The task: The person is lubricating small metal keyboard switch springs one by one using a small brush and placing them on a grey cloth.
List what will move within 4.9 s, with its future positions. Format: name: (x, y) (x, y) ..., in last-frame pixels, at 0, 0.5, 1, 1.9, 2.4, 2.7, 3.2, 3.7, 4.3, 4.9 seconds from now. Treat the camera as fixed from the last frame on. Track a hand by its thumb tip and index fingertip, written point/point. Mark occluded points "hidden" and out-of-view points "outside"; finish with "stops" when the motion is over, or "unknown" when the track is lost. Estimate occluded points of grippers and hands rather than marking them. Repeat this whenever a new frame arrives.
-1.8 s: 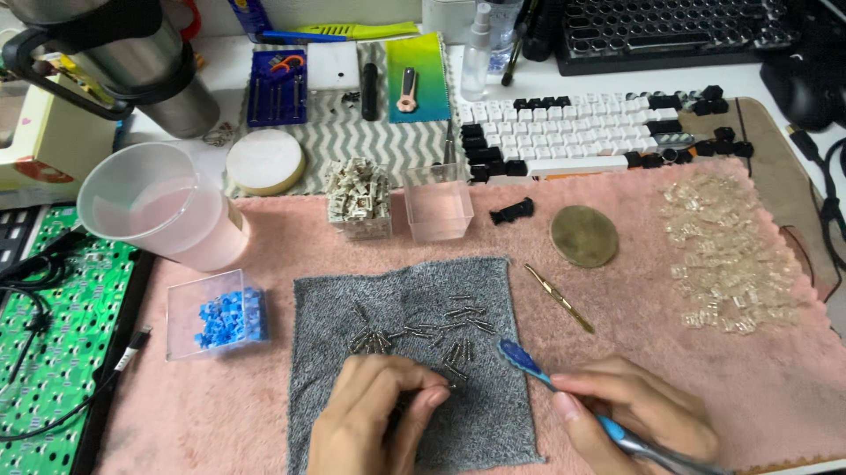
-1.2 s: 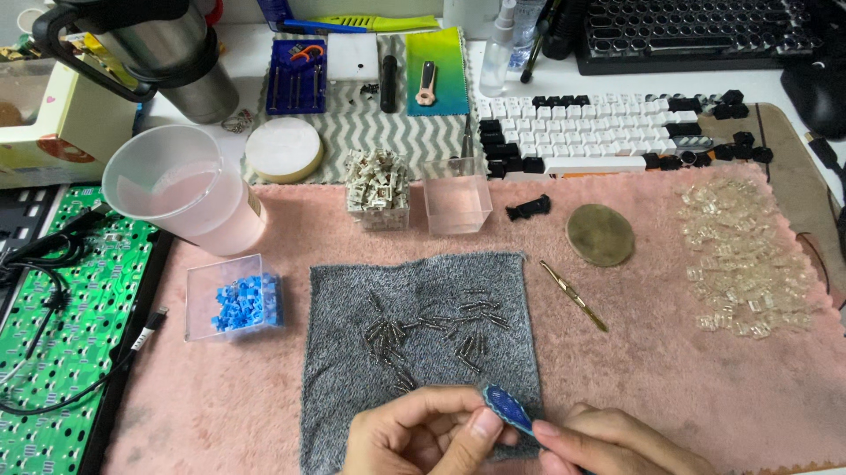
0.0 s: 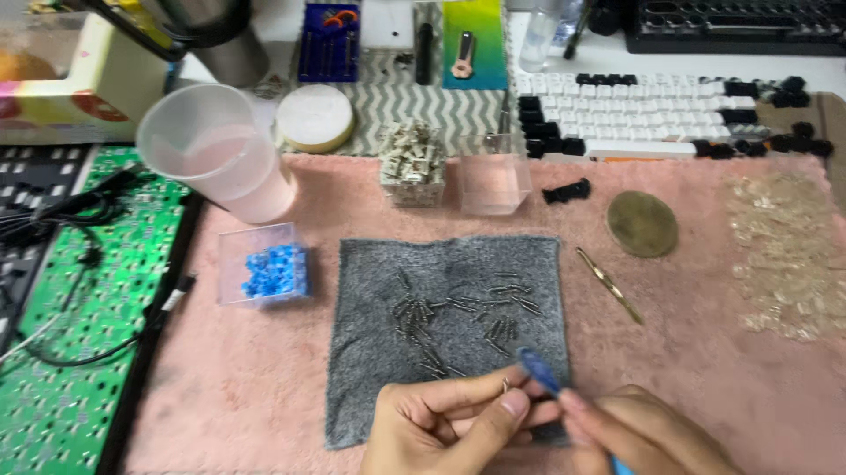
blue toothbrush: (595, 438) (603, 359) (611, 405) (621, 441) (596, 446) (598, 445) (584, 440) (588, 441) (604, 394) (627, 413)
small metal spring: hidden hidden hidden (497, 361) (517, 383) (527, 394) (507, 394) (509, 381) (456, 342) hidden
left hand: (527, 415)/(534, 380) (246, 294)/(248, 240) (439, 383)/(443, 359) (496, 384)/(498, 343) (517, 425)/(525, 377) (525, 417)/(533, 385) (527, 417)/(538, 411) (515, 402)/(531, 357) (454, 362)/(450, 347) (299, 310)/(323, 279)
right hand: (577, 412)/(567, 402) (609, 397)/(600, 363) (592, 401)/(574, 377) (589, 438)/(592, 397) (587, 428)/(569, 404) (579, 436)/(558, 408) (583, 451)/(560, 413) (572, 443)/(559, 415) (601, 419)/(593, 386) (599, 392)/(585, 377)

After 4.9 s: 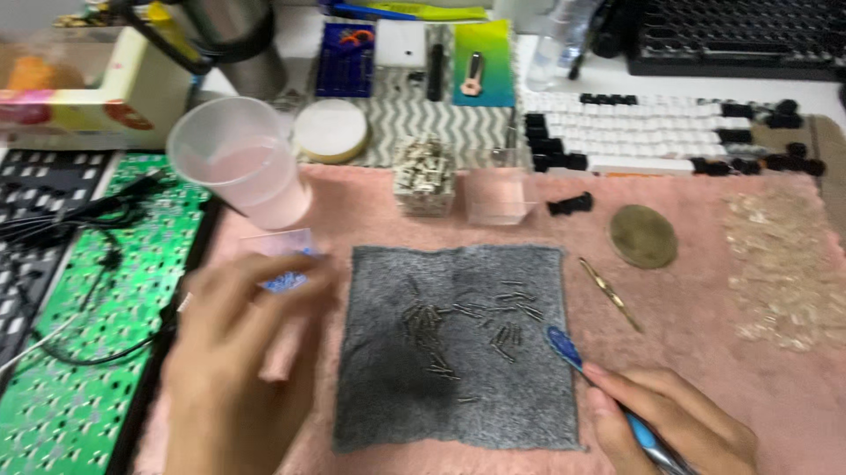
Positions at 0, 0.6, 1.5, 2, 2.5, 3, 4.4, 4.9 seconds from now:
blue toothbrush: (627, 413) (640, 425) (615, 432) (607, 410) (588, 457) (593, 443) (587, 441) (603, 395)
small metal spring: hidden (499, 397) (543, 425) (507, 390) (516, 389) hidden (513, 395) hidden
small metal spring: hidden (495, 399) (545, 429) (537, 372) stops
left hand: (313, 312)/(337, 282) (499, 410)/(500, 400) (542, 445)/(537, 429) (509, 406)/(497, 403) (518, 414)/(512, 372) (524, 427)/(518, 352) (528, 423)/(528, 365) (284, 311)/(277, 231)
right hand: (599, 393)/(585, 378) (606, 400)/(595, 381) (557, 430)/(553, 426) (560, 399)/(554, 372) (575, 472)/(557, 400) (565, 431)/(546, 386) (586, 446)/(553, 397) unknown

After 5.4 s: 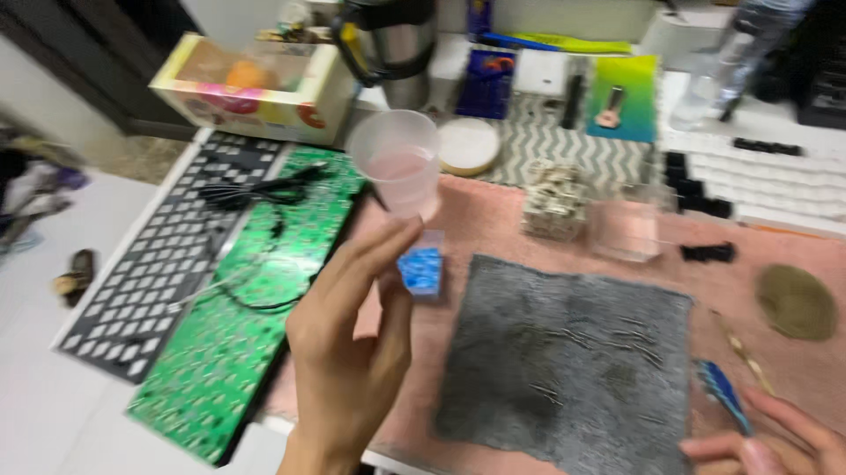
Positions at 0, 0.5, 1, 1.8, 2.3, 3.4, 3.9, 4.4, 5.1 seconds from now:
blue toothbrush: (747, 433) outside outside outside outside outside hidden hidden (752, 466)
small metal spring: (652, 420) (655, 404) (659, 389) (617, 413) (624, 419) (619, 389) hidden hidden hidden
left hand: (389, 276)/(416, 238) (665, 433)/(663, 407) (667, 407)/(683, 375) (625, 437)/(628, 409) (642, 444)/(624, 414) (618, 405)/(625, 387) (386, 263)/(398, 238) (546, 396)/(545, 384) (582, 406)/(572, 403)
right hand: (745, 440)/(739, 399) (758, 447)/(743, 406) outside/(735, 439) outside/(677, 444) outside/(663, 459) outside/(662, 446) unknown

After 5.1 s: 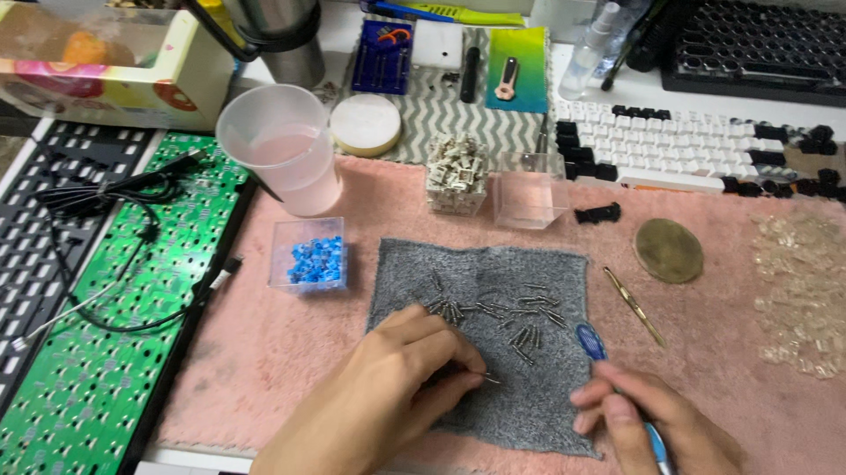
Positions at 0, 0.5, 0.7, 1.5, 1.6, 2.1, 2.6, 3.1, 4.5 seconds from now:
blue toothbrush: (634, 409) (610, 421) (600, 422) (608, 416) (614, 418) (619, 427) (627, 427) (632, 428) (623, 422)
small metal spring: (489, 379) (537, 403) (531, 400) (527, 398) (529, 399) (534, 399) (532, 396) hidden (527, 375)
left hand: (485, 387)/(476, 386) (531, 413)/(546, 398) (529, 412)/(539, 402) (529, 416)/(538, 413) (531, 417)/(539, 414) (536, 417)/(540, 411) (527, 409)/(534, 410) (548, 434)/(537, 389) (520, 390)/(515, 383)
right hand: (612, 399)/(595, 365) (545, 420)/(549, 399) (547, 414)/(541, 400) (553, 408)/(548, 379) (555, 411)/(548, 377) (558, 417)/(555, 403) (566, 417)/(563, 404) (569, 412)/(569, 404) (560, 416)/(560, 385)

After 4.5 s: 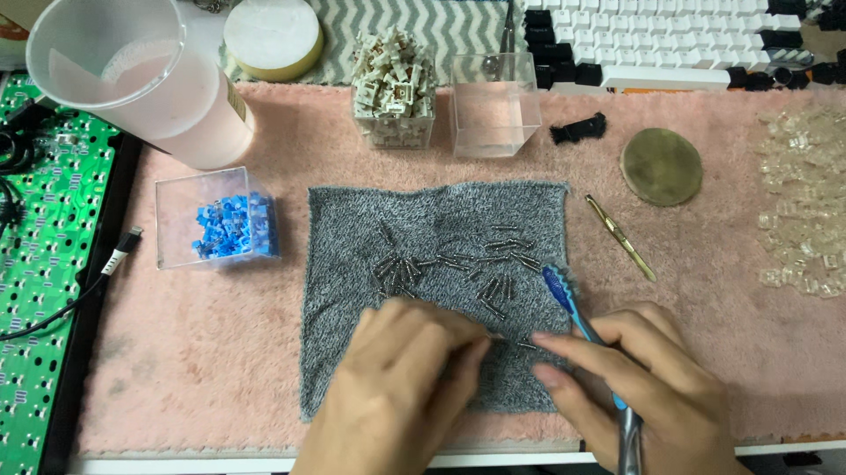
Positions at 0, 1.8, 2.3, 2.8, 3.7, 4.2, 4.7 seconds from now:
blue toothbrush: (609, 376) (558, 380) (555, 379) (552, 378) (590, 361) (639, 371) (667, 378)
small metal spring: (496, 338) (499, 326) (494, 322) (490, 318) (472, 309) hidden hidden
left hand: (487, 357)/(482, 348) (497, 366)/(500, 310) (505, 355)/(504, 332) (485, 344)/(490, 321) (465, 333)/(449, 308) (142, 242)/(172, 223) (521, 369)/(519, 336)
right hand: (537, 372)/(537, 340) (559, 392)/(543, 339) unknown

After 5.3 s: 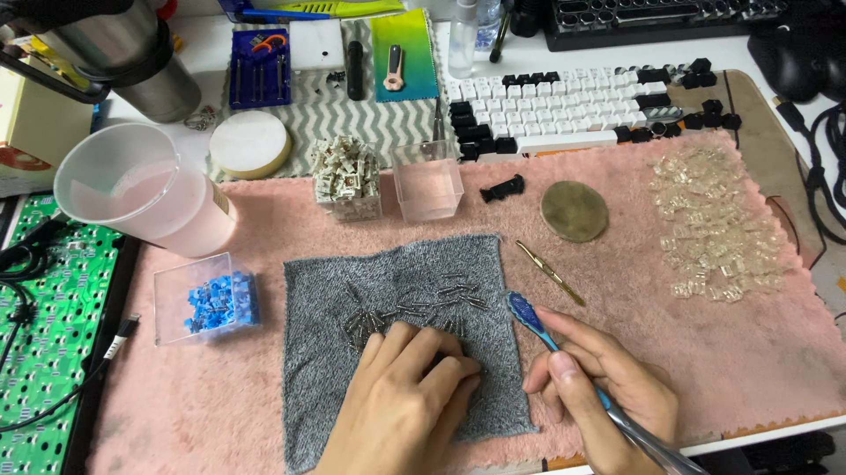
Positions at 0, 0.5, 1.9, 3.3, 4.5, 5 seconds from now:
blue toothbrush: (595, 393) (539, 414) (562, 413) hidden (552, 406) (525, 422)
small metal spring: (478, 376) (464, 354) (451, 347) hidden hidden hidden
left hand: (481, 384)/(472, 378) (460, 365)/(465, 373) (448, 367)/(457, 352) (167, 309)/(166, 307) (448, 394)/(447, 375) (443, 397)/(441, 380)
right hand: (558, 365)/(543, 318) (534, 405)/(510, 360) (563, 421)/(542, 365) unknown

